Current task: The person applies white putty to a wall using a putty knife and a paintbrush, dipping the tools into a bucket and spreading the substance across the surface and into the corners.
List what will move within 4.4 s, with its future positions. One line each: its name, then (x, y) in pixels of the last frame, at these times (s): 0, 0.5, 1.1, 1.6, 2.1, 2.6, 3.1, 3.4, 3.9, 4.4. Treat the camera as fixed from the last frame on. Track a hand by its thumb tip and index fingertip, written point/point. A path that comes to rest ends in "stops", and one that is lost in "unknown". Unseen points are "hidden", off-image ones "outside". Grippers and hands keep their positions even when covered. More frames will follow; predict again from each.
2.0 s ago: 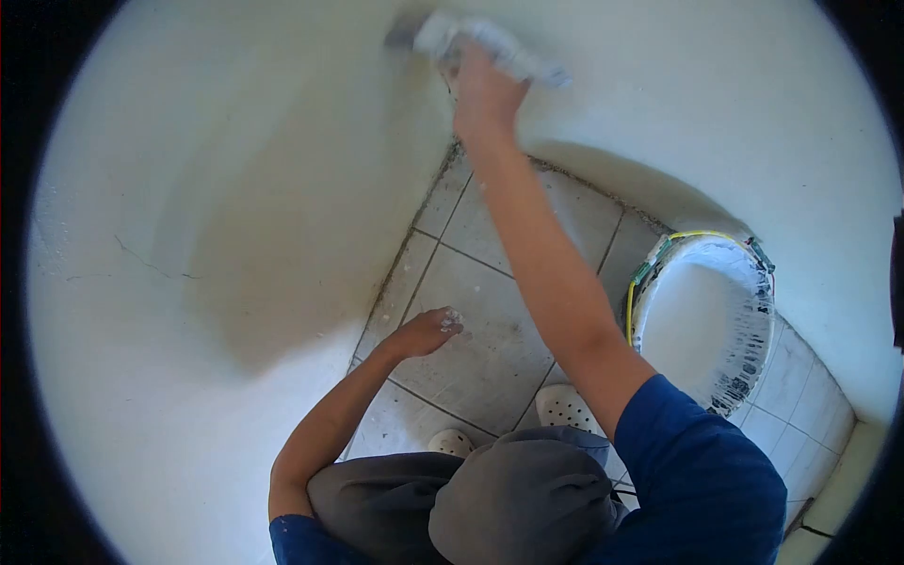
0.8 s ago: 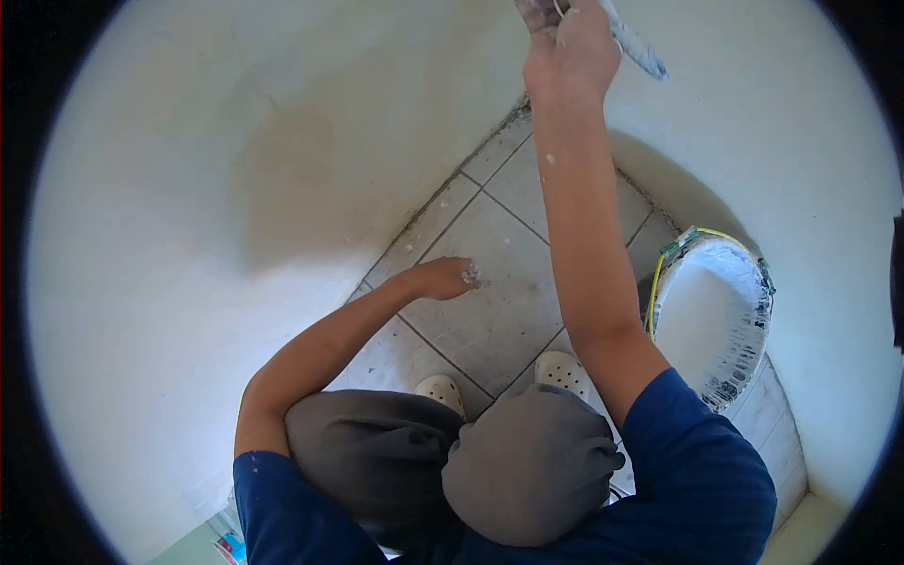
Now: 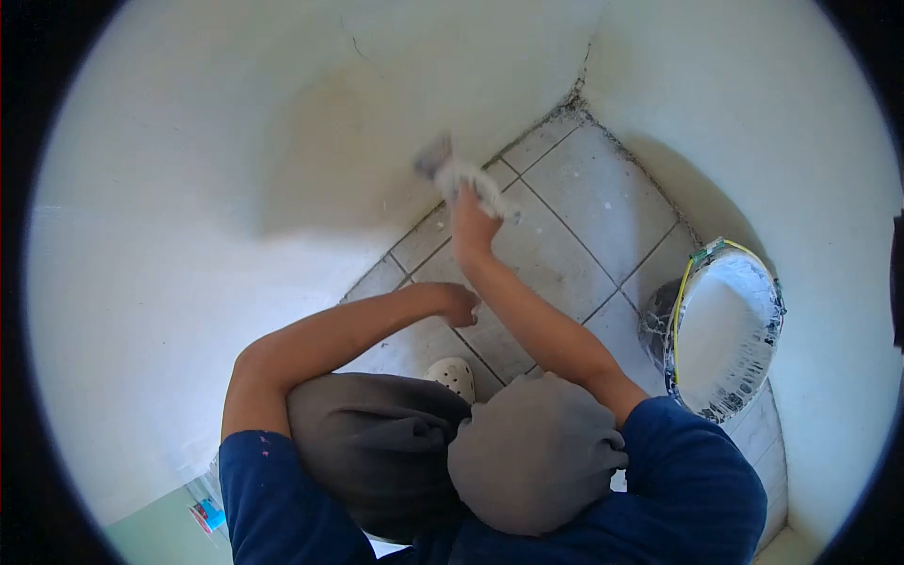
paint-covered paintbrush: (463, 178) (771, 307) (721, 319) (736, 330) (762, 327) (562, 190) (497, 160) (478, 183) (470, 193) (471, 155)
left hand: (473, 322)/(472, 309) (596, 296)/(617, 274) (665, 327)/(697, 303) (668, 323)/(698, 300) (634, 271)/(648, 244) (465, 269)/(458, 252) (461, 276)/(454, 265) (463, 281)/(457, 268) (470, 288)/(460, 275) (469, 297)/(468, 283)
right hand: (467, 180)/(472, 176) (754, 324)/(760, 303) (709, 320)/(714, 310) (744, 332)/(742, 322) (776, 345)/(774, 326) (572, 195)/(571, 188) (495, 162)/(495, 158) (473, 176)/(474, 173) (471, 193)/(470, 189) (468, 163)/(471, 155)

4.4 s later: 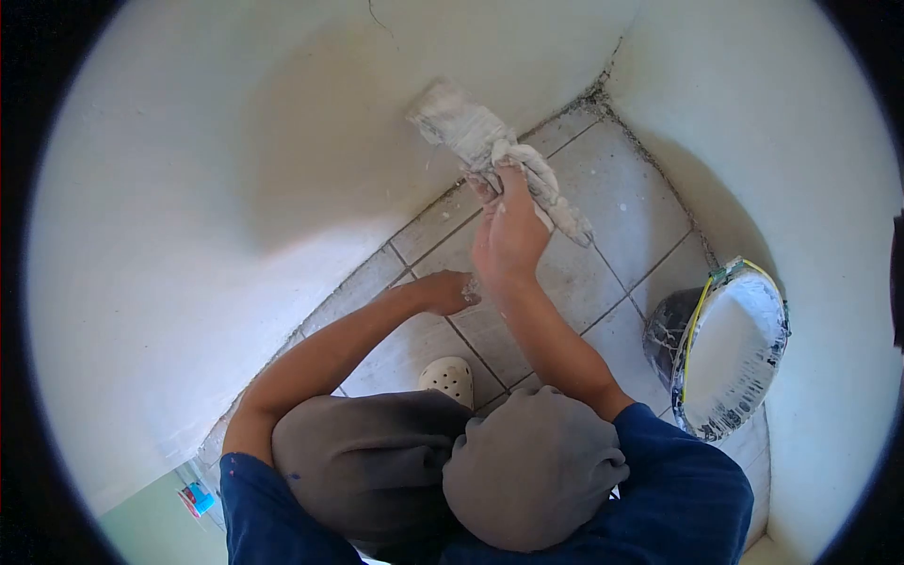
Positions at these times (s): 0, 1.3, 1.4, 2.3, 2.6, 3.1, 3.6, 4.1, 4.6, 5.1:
paint-covered paintbrush: (497, 153) (450, 33) (441, 47) (537, 174) (536, 176) (541, 180) (553, 136) (558, 129) (626, 113) (608, 114)
left hand: (477, 300)/(475, 284) (489, 294)/(492, 280) (494, 296)/(497, 283) (501, 278)/(493, 264) (500, 284)/(494, 271) (492, 288)/(486, 275) (510, 270)/(503, 261) (515, 268)/(508, 262) (527, 272)/(520, 265) (523, 282)/(516, 275)
right hand: (493, 161)/(496, 152) (442, 51)/(444, 37) (430, 75)/(436, 58) (533, 159)/(535, 155) (532, 171)/(533, 168) (530, 171)/(531, 167) (550, 131)/(553, 127) (551, 123)/(552, 122) (611, 106)/(618, 99) (607, 107)/(613, 112)

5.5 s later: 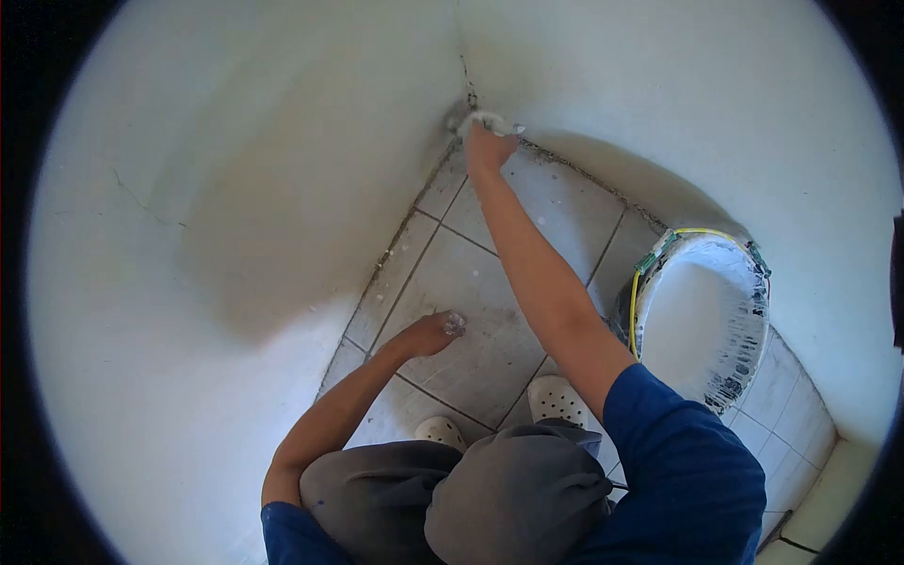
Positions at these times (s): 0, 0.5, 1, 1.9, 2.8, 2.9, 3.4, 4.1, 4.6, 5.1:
paint-covered paintbrush: (483, 123) (490, 50) (464, 45) (334, 321) (314, 357) (275, 361) (343, 300) (397, 255) hidden hidden
left hand: (463, 332)/(460, 325) (463, 327)/(459, 320) (459, 330)/(452, 322) (400, 386)/(400, 377) (402, 399)/(406, 396) (408, 389)/(410, 387) (396, 375)/(399, 369) (458, 327)/(458, 306) (433, 337)/(427, 312) (241, 488)/(246, 462)
right hand: (482, 113)/(494, 112) (485, 56)/(504, 46) (445, 54)/(457, 41) (330, 326)/(333, 314) (310, 365)/(311, 351) (280, 375)/(277, 355) (340, 302)/(340, 288) (378, 247)/(383, 235) unknown

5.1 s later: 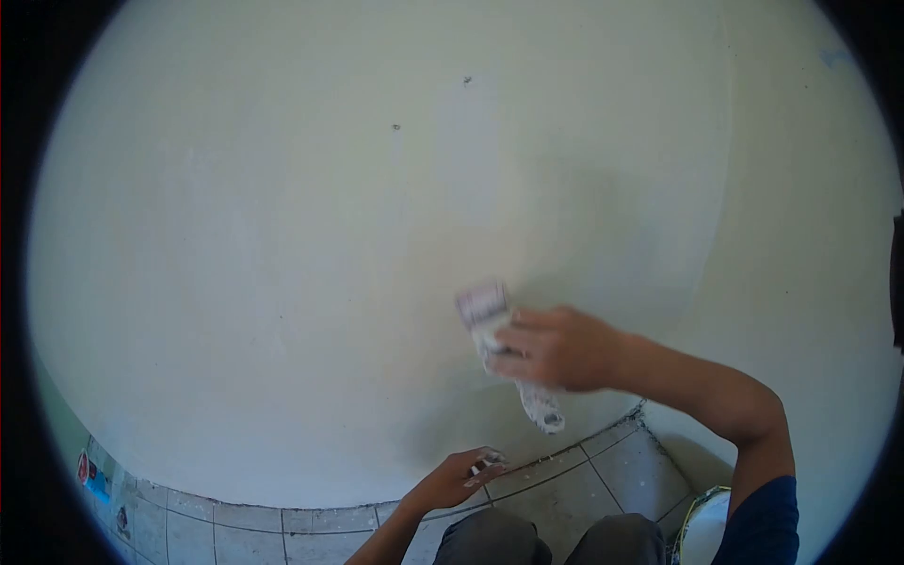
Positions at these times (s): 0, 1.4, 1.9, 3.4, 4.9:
paint-covered paintbrush: (506, 353) (565, 343) (567, 254) (438, 337) (750, 519)
left hand: (500, 467)/(502, 462) (482, 475)/(487, 468) (456, 475)/(460, 471) (452, 474)/(455, 467) (650, 470)/(643, 467)
right hand: (525, 359)/(493, 358) (580, 363)/(566, 358) (548, 273)/(541, 258) (452, 353)/(436, 350) (748, 522)/(753, 516)

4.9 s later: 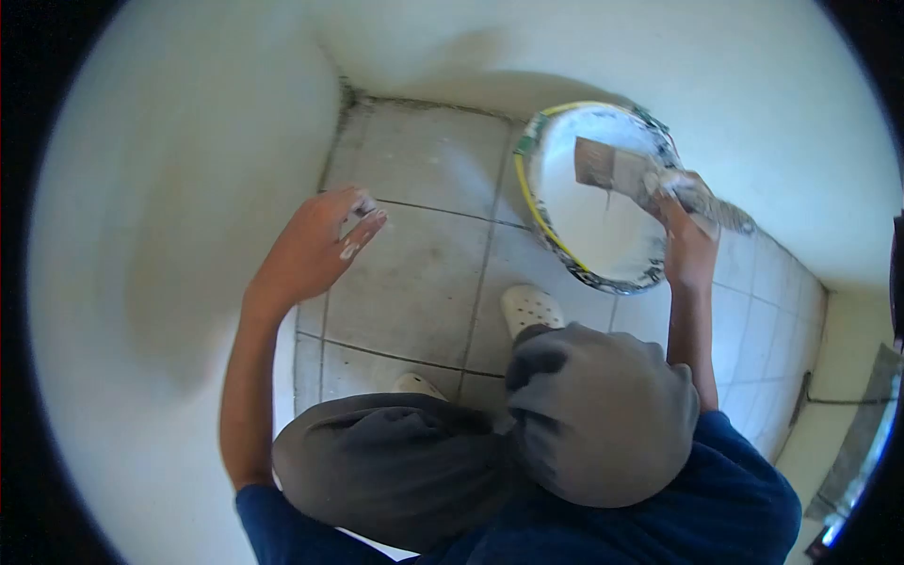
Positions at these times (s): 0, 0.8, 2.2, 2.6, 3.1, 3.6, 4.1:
paint-covered paintbrush: (657, 184) (590, 175) (600, 184) (622, 169) (607, 190) (625, 178) (629, 205)
left hand: (377, 220)/(365, 218) (506, 213)/(498, 203) (500, 225)/(501, 228) (495, 218)/(497, 223) (483, 216)/(488, 221) (482, 216)/(488, 218) (486, 214)/(487, 208)
right hand: (657, 192)/(658, 176) (573, 188)/(569, 180) (596, 188)/(593, 176) (618, 170)/(615, 161) (608, 192)/(605, 179) (627, 181)/(627, 168) (633, 226)/(623, 208)

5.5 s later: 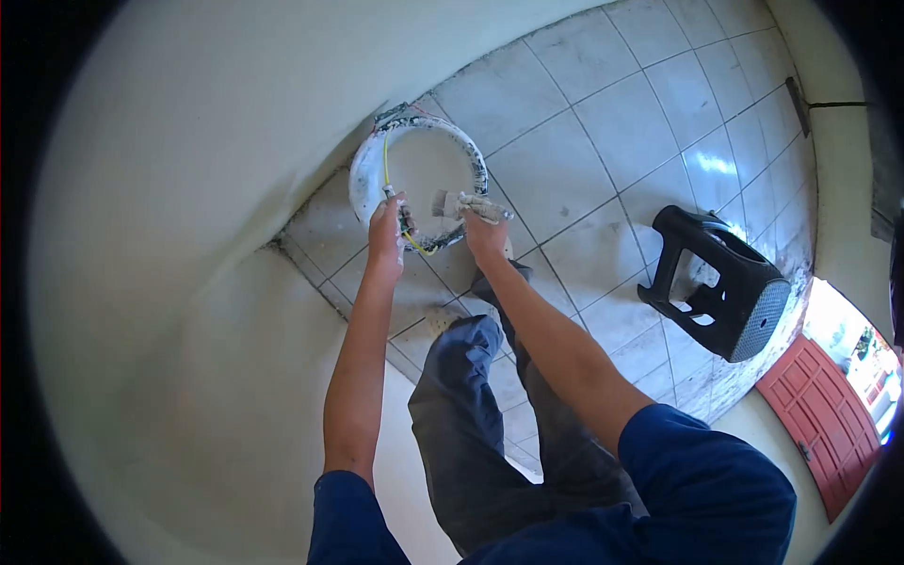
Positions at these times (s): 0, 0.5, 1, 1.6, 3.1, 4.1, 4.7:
paint-covered paintbrush: (470, 206) (479, 180) (486, 177) (618, 277) (608, 370) (587, 317) hidden
white putty bucket with yellow handle: (420, 181) (417, 181) (418, 181) (544, 232) (628, 297) (638, 292) (633, 420)
left hand: (398, 197)/(405, 200) (349, 211)/(356, 216) (346, 203)/(357, 200) (387, 197)/(397, 186) (630, 198)/(611, 203) (633, 202)/(610, 201) (631, 405)/(620, 386)
right hand: (462, 210)/(465, 203) (473, 187)/(476, 176) (474, 180)/(478, 176) (609, 277)/(613, 269) (610, 362)/(614, 367) (576, 317)/(582, 320) (407, 519)/(417, 517)

